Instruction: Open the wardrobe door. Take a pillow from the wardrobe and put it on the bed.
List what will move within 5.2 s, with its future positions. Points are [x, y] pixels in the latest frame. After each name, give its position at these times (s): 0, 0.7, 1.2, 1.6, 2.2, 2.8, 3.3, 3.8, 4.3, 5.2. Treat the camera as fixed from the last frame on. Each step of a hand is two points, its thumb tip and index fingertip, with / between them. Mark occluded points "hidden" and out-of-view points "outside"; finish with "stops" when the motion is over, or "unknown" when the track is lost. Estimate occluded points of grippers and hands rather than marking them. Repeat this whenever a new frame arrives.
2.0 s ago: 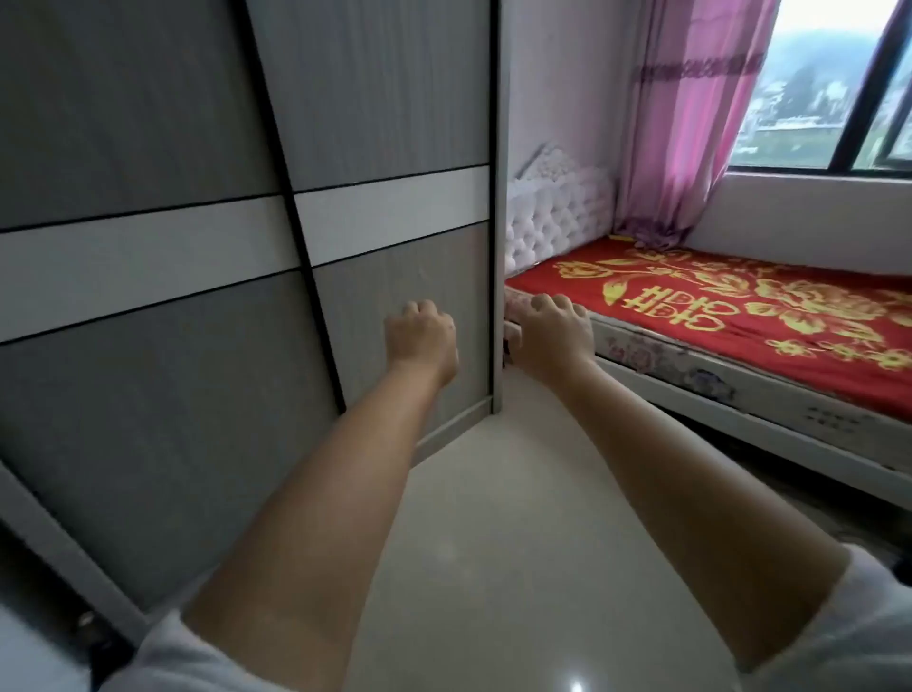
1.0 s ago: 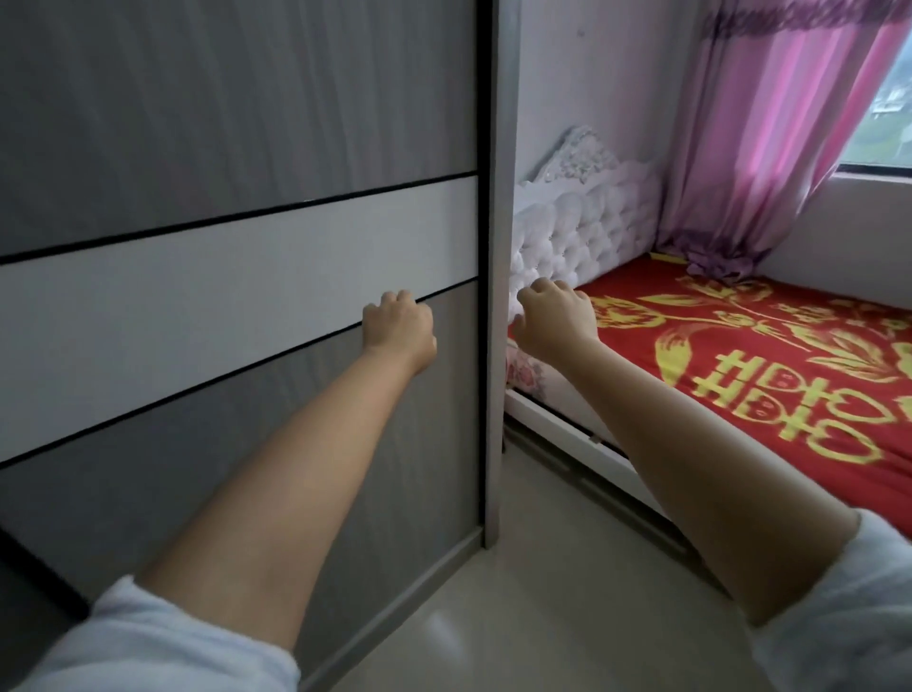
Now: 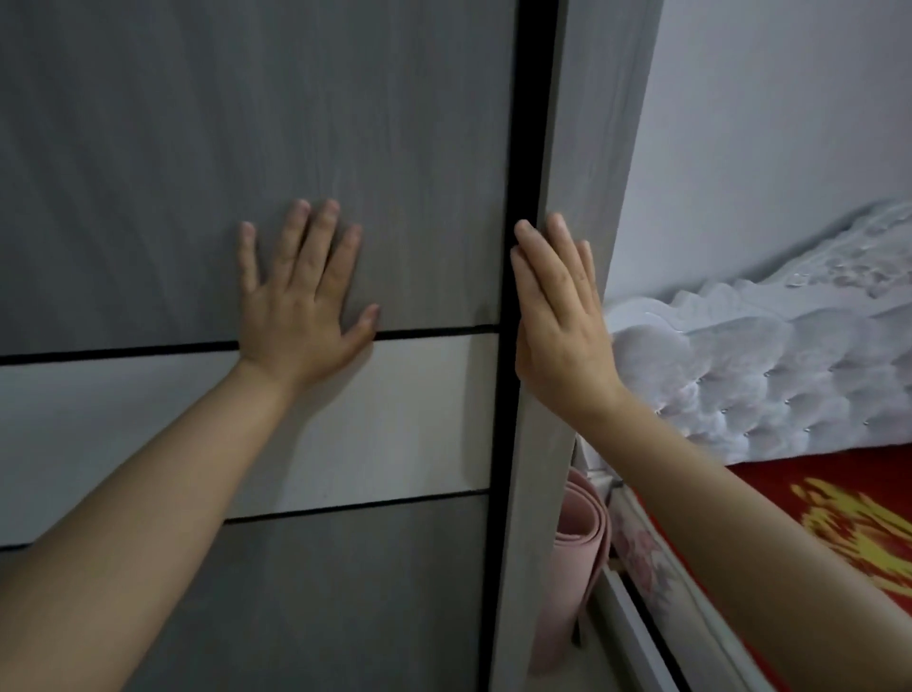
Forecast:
grey sliding wardrobe door with white stripe: [214, 435] [54, 455] outside outside outside outside outside hidden hidden hidden
multicoloured feather-print pillow: hidden hidden [372, 583] [372, 583] [372, 583] [372, 583] [372, 583] [372, 583] [377, 549] [330, 573]
left hand: [367, 296]/[339, 227] [40, 284]/outside outside outside outside outside outside [256, 497]/[263, 495] [365, 478]/[369, 471] [317, 558]/[318, 558]
right hand: [558, 301]/[531, 247] [170, 280]/[180, 213] outside outside outside outside outside [355, 537]/[364, 545] [398, 548]/[406, 541] [337, 604]/[344, 604]

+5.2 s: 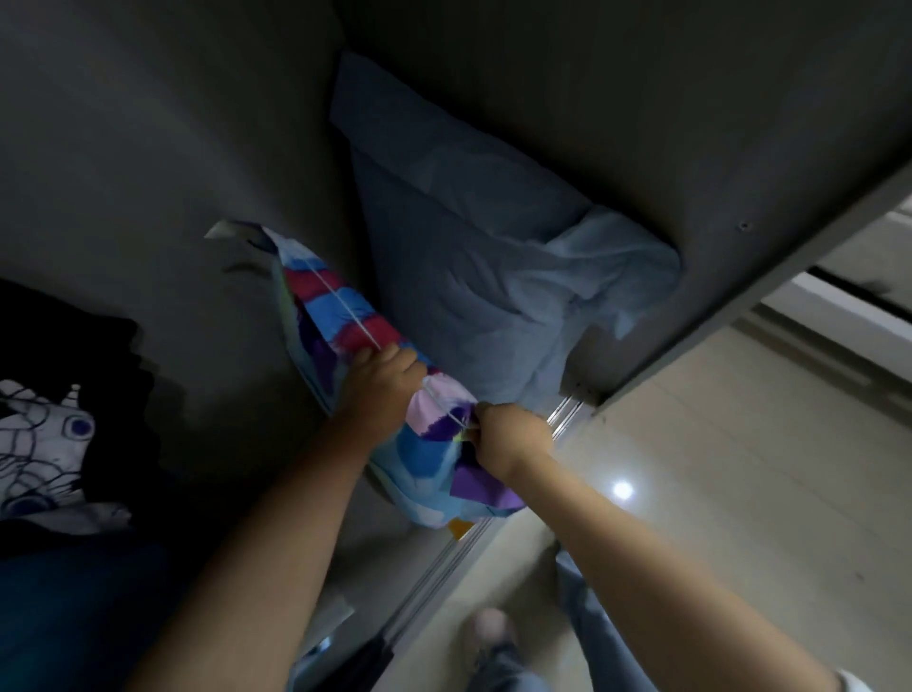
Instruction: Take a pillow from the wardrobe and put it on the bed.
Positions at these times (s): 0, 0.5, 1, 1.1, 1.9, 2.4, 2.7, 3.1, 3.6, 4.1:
multicoloured feather-print pillow: [392, 399] [491, 508] outside outside outside [838, 75] [815, 127] [808, 143] [829, 87] outside
left hand: [395, 406]/[402, 406] [455, 639]/[480, 643] outside unknown
right hand: [476, 423]/[475, 415] outside/[675, 667] unknown

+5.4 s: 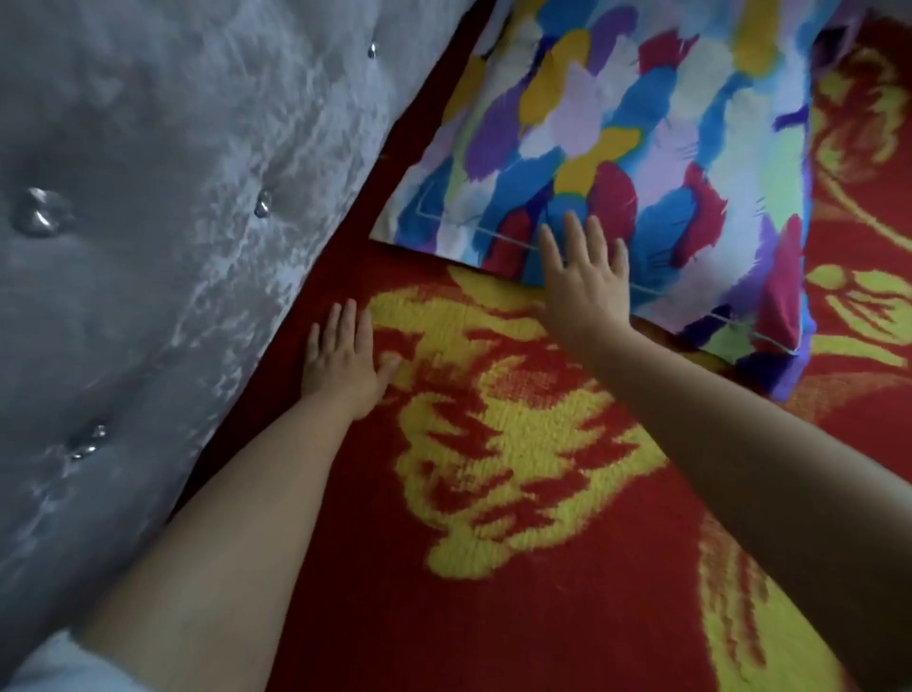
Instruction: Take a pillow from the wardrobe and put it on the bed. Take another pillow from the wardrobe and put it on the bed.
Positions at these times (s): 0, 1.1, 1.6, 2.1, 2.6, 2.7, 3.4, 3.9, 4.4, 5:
multicoloured feather-print pillow: [641, 121] [609, 120] stops
left hand: [391, 348]/[358, 301] [389, 344]/[359, 308] outside/[355, 626] unknown
right hand: [541, 289]/[545, 216] [435, 462]/[464, 427] [454, 685]/[451, 590] unknown

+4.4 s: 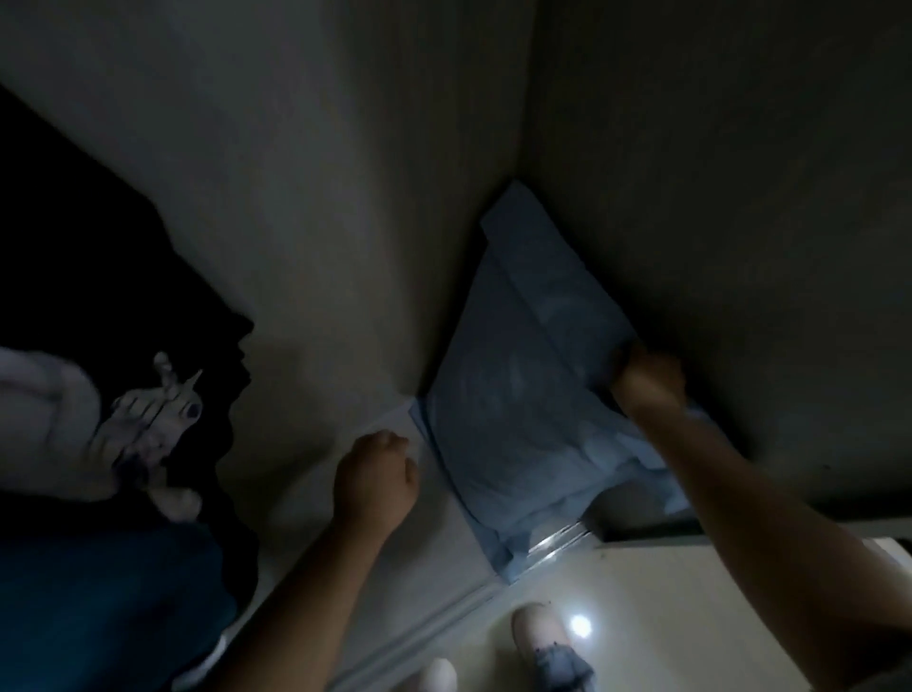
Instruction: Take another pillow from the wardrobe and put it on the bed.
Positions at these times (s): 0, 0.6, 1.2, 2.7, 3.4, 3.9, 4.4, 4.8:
plain blue pillow: [534, 385] [485, 427] [470, 570] hidden outside outside outside outside
left hand: [405, 452]/[402, 443] [460, 444]/[510, 392] outside unknown
right hand: [631, 384]/[645, 365] [510, 554]/[544, 520] outside unknown

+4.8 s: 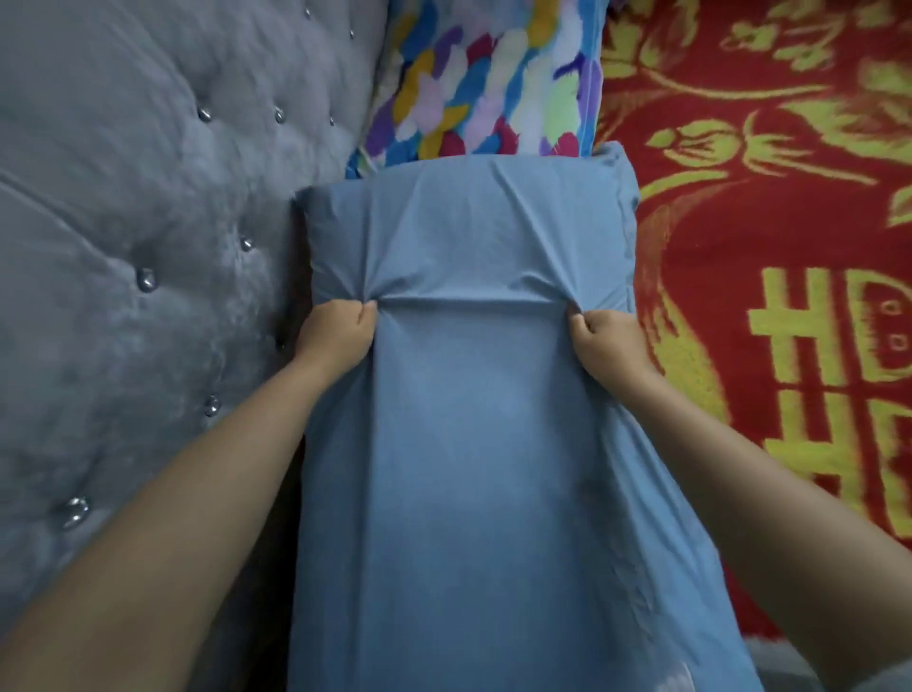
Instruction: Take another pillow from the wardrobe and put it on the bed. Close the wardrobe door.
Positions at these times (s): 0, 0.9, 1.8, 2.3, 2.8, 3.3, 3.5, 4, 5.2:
plain blue pillow: [484, 428] [458, 376] outside stops
left hand: [366, 296]/[354, 327] [406, 431]/[380, 400] outside unknown
right hand: [578, 308]/[591, 341] [503, 409]/[512, 369] outside unknown

